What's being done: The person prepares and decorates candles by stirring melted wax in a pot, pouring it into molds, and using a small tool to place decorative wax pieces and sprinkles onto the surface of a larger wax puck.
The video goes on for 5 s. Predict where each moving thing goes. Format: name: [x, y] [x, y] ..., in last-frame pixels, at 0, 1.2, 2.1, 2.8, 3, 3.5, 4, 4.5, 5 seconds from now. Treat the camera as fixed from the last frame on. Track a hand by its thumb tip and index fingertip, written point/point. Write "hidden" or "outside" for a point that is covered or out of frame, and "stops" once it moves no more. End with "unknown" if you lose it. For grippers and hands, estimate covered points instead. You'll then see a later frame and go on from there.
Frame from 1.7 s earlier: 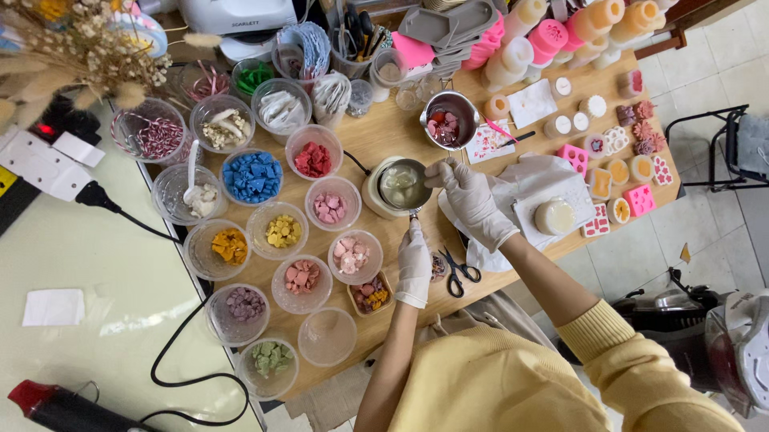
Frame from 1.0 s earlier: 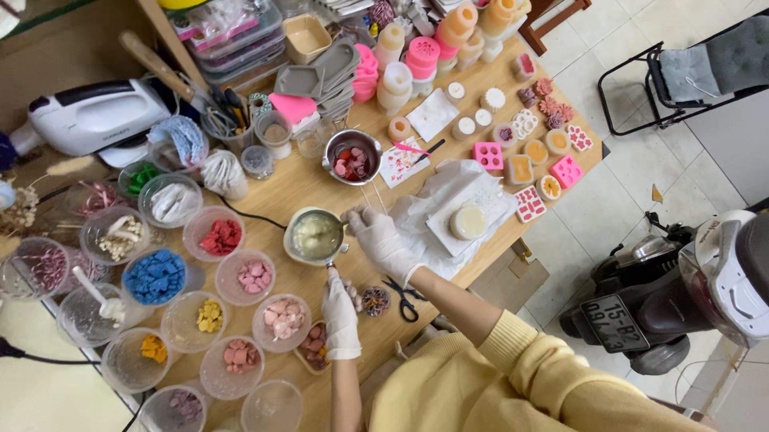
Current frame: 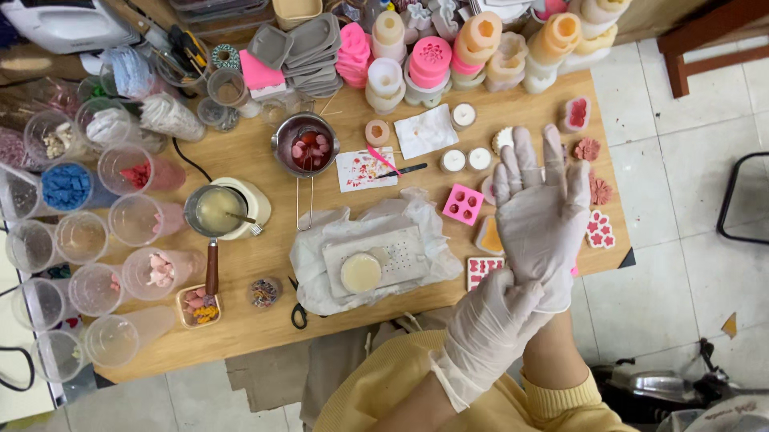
small pink spatula: [382, 160] [369, 157] [344, 241] [327, 261] [327, 259] [333, 259] [339, 254] [350, 248] [364, 246]
left hand: [550, 311]/[536, 287] [378, 319]/[358, 310] [330, 327]/[324, 319] [320, 332]/[312, 323] [311, 331]/[302, 326] [308, 323]/[299, 316] [315, 321]/[308, 312] [321, 319]/[315, 310] [328, 316]/[323, 306]
right hand: [589, 166]/[551, 127] [376, 164]/[378, 157] [372, 230]/[347, 232] [335, 244]/[317, 259] [339, 241]/[323, 256] [344, 233]/[330, 252] [353, 229]/[335, 243] [368, 230]/[347, 241] [387, 236]/[372, 234]

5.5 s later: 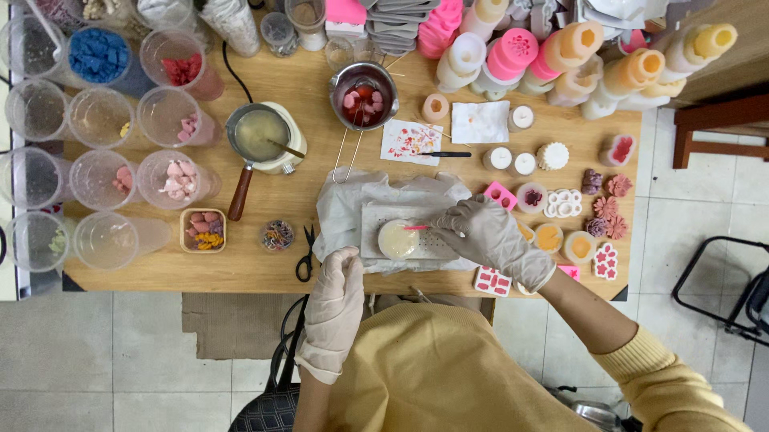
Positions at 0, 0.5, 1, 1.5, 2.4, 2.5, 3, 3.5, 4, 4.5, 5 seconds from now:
small pink spatula: [418, 227] [410, 241] [416, 246] [299, 172] [282, 161] [285, 160] [283, 168] [334, 235] [408, 207] [411, 211] [417, 213]
left hand: [360, 266]/[355, 251] [350, 251]/[348, 234] [310, 236]/[311, 224] [249, 205]/[267, 207] [262, 194]/[274, 209] [263, 195]/[274, 210] [264, 197]/[278, 210] [254, 202]/[266, 214] [212, 232]/[210, 236] [255, 292]/[254, 292] [285, 310]/[284, 306]
right hand: [438, 236]/[435, 225] [424, 259]/[426, 246] [428, 257]/[424, 258] [303, 185]/[303, 184] [298, 187]/[290, 165] [292, 173]/[300, 166] [288, 170]/[301, 184] [355, 254]/[352, 237] [436, 218]/[429, 207] stops

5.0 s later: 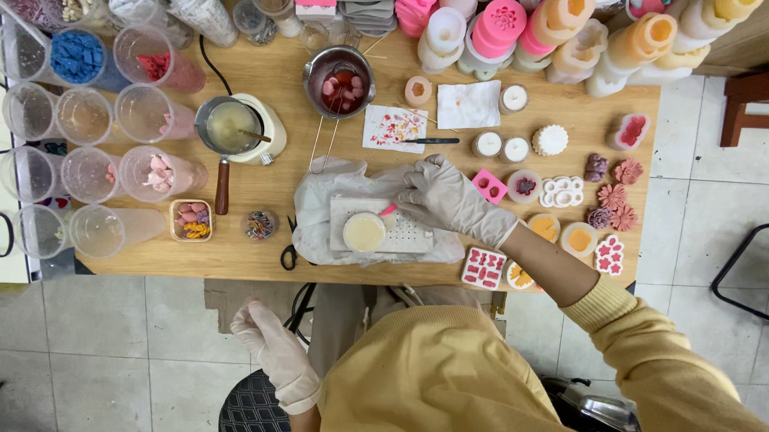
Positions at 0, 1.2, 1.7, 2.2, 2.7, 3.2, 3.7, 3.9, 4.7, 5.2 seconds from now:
small pink spatula: [389, 210] [381, 218] [253, 144] [231, 133] [250, 140] [267, 132] [294, 135] [326, 147] [383, 199] [386, 206]
gold metal spoon: [255, 134] [255, 134] [255, 134] [239, 120] [234, 105] stops
small saucepan with wooden handle: [229, 126] [229, 126] [217, 135] [226, 132] [224, 131] [223, 134] [217, 136] [209, 134] [218, 121] [218, 121]
left hand: [256, 309]/[258, 304] [221, 277]/[222, 271] [211, 190]/[225, 192] [244, 179]/[263, 191] [251, 177]/[262, 189] [257, 177]/[267, 189] [251, 178]/[262, 196] [239, 179]/[250, 196] [218, 261]/[216, 265] [228, 291]/[222, 296]
right hand: [403, 212]/[402, 203] [398, 215]/[396, 208] [264, 144]/[272, 148] [250, 143]/[243, 129] [289, 152]/[254, 133] [281, 131]/[288, 142] [304, 139]/[319, 141] [344, 154]/[344, 148] [400, 202]/[397, 195] [392, 199]/[382, 184]

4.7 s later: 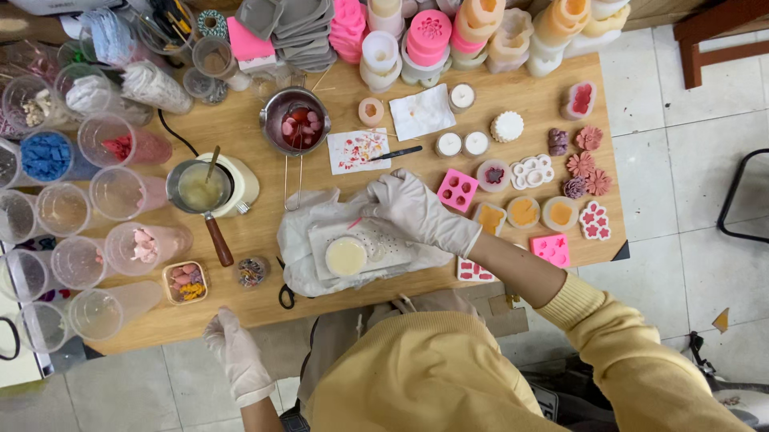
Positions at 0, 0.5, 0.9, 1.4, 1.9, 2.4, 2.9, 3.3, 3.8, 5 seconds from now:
small pink spatula: [356, 222] [361, 227] [365, 233] [367, 242] [363, 245] [363, 250] [354, 232] [352, 229] stops
round cream wax puck: [346, 256] [346, 256] [346, 256] [346, 256] [346, 256] [346, 256] [346, 256] [335, 255] [335, 256] [330, 251]
left hand: [224, 312]/[224, 316] [238, 339]/[236, 344] [246, 337]/[244, 342] [259, 332]/[260, 339] [279, 325]/[284, 331] [288, 322]/[295, 326] [340, 297]/[272, 282] [358, 268]/[316, 225] [353, 267]/[314, 224] [305, 299]/[270, 290]
right hand: [373, 221]/[368, 214] [364, 219]/[352, 208] [378, 232]/[375, 220] [385, 242]/[390, 230] [392, 239]/[375, 241] [390, 239]/[373, 244] [378, 233]/[374, 228] [377, 228]/[367, 222] [371, 226]/[372, 216] [371, 227]/[359, 216]

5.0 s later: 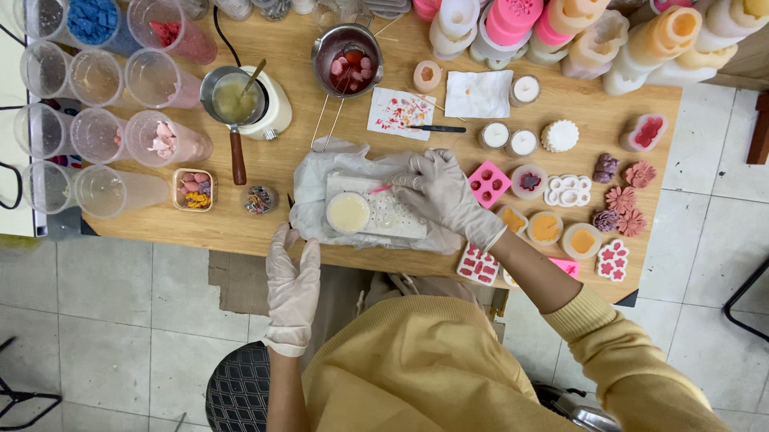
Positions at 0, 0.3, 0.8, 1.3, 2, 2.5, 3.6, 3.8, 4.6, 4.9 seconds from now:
small pink spatula: [381, 188] [381, 183] [389, 182] [392, 192] [405, 200] [411, 194] [410, 211] [414, 215] [282, 101] [256, 102]
left hand: [314, 246]/[283, 226] [313, 210]/[307, 190] [373, 183]/[376, 172] [378, 171]/[374, 162] [379, 172]/[376, 161] [381, 172]/[376, 162] [374, 168]/[370, 166] [373, 167]/[370, 165] [246, 155]/[244, 151] [263, 145]/[278, 156]
right hand: [401, 198]/[392, 184] [399, 188]/[394, 178] [405, 185]/[407, 174] [409, 194]/[405, 184] [424, 199]/[417, 192] [428, 197]/[426, 186] [424, 213]/[426, 205] [427, 217]/[434, 213] [296, 100]/[298, 97] [282, 114]/[259, 98]

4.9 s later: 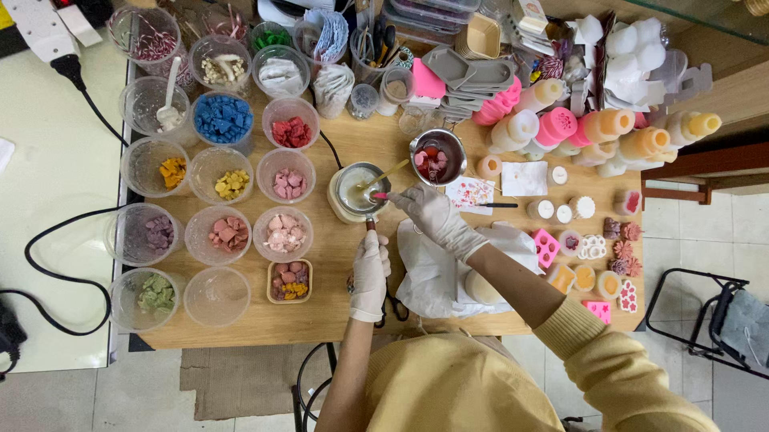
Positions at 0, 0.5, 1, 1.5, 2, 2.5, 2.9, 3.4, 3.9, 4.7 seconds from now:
small pink spatula: [382, 196] [412, 192] [384, 194] [409, 196] [390, 190] [433, 188] [528, 243] [528, 251] [524, 259] [528, 258]
left hand: [371, 234]/[385, 243] [369, 232]/[381, 244] [368, 234]/[380, 246] [367, 234]/[378, 246] [368, 234]/[378, 247] [367, 236]/[379, 250] [354, 240]/[362, 250] [337, 280]/[332, 284] [374, 274]/[366, 277] [383, 282]/[372, 282]
right hand: [407, 206]/[390, 193] [434, 205]/[424, 192] [390, 191]/[400, 194] [418, 197]/[428, 202] [400, 194]/[409, 192] [450, 195]/[454, 192] [549, 249]/[547, 240] [543, 257]/[543, 254] stops

